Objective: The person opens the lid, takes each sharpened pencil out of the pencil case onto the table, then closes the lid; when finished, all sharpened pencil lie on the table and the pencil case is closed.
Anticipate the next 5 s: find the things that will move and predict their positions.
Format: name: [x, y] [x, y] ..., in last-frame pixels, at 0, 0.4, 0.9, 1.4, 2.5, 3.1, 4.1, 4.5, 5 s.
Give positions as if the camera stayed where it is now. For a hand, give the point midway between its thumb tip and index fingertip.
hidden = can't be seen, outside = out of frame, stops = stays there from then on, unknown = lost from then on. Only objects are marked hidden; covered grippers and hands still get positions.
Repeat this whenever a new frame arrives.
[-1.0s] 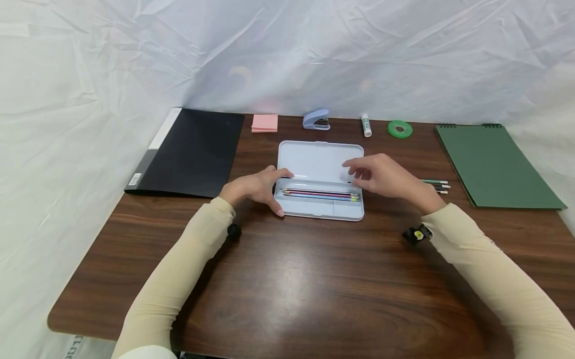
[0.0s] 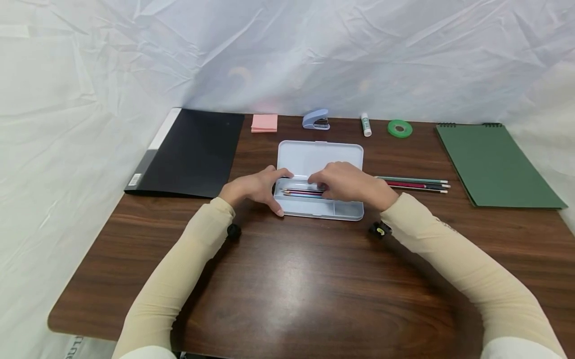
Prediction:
dark navy pencil: [317, 191] [317, 191] [317, 191] [317, 191] [317, 195] [317, 195] [325, 189] [339, 188] [370, 189]
right hand: [317, 191] [317, 190] [316, 190] [315, 190] [314, 198] [314, 197] [327, 191] [342, 190] [374, 192]

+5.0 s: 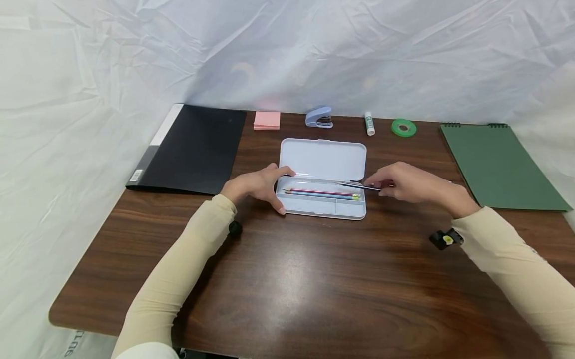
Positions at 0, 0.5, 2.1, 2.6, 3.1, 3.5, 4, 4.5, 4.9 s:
dark navy pencil: [374, 188] [396, 191] [404, 187] [406, 189] [413, 192] stops
right hand: [377, 191] [403, 194] [417, 193] [420, 188] [403, 181] [356, 182] [323, 191] [320, 193] [320, 195]

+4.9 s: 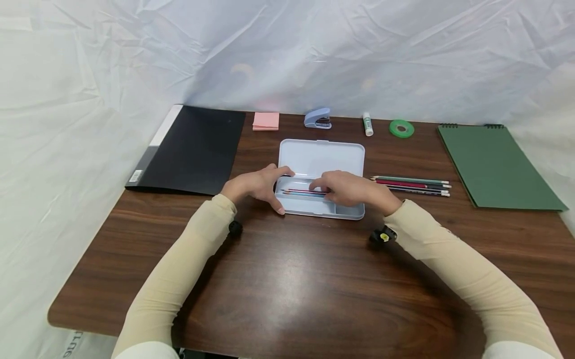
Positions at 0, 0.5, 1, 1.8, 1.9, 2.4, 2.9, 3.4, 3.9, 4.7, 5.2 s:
pink patterned pencil: [319, 192] [318, 195] [320, 196] [320, 194] [321, 194] [343, 188] [391, 187] [408, 193] stops
right hand: [319, 195] [318, 197] [319, 197] [318, 197] [318, 197] [345, 190] [392, 191] [418, 194] [416, 191] [415, 190] [382, 179]

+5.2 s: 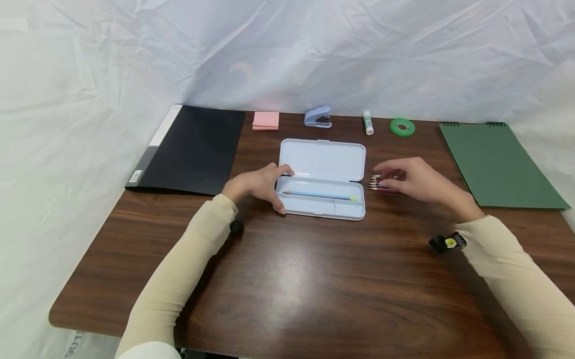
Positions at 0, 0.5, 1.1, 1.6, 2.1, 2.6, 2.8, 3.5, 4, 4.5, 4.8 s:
light blue pencil: [321, 195] [321, 195] [321, 195] [320, 196] [321, 195] [324, 191] [327, 190] [341, 188] [374, 193] [404, 195] [408, 198]
right hand: [382, 178] [332, 192] [323, 196] [321, 197] [319, 197] [323, 192] [326, 188] [343, 188] [378, 194] [410, 196] [415, 198]

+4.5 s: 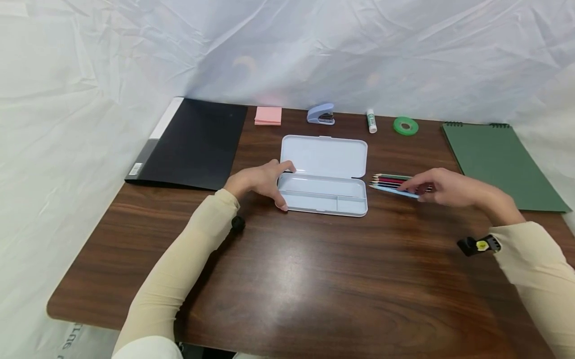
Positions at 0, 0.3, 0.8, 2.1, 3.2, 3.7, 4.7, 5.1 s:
light blue pencil: [408, 194] [412, 197] [411, 198] [411, 193] [428, 197] stops
right hand: [412, 196] [417, 197] [416, 197] [424, 192] [342, 187] [325, 191] stops

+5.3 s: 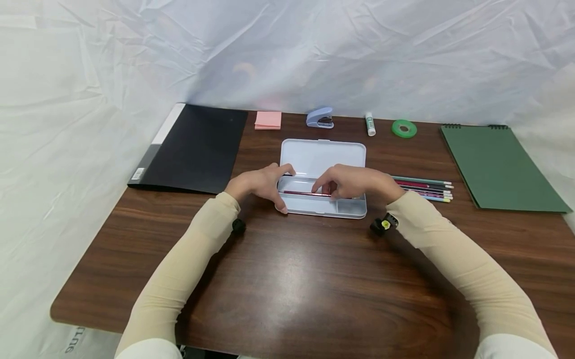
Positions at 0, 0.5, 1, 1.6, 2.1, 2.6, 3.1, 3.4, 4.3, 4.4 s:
dark red pencil: [321, 194] [327, 191] [345, 187] [381, 187] [404, 194] [410, 198] stops
right hand: [325, 195] [333, 193] [355, 190] [393, 194] [417, 198] [424, 199] [424, 198] [426, 197] [390, 159] unknown

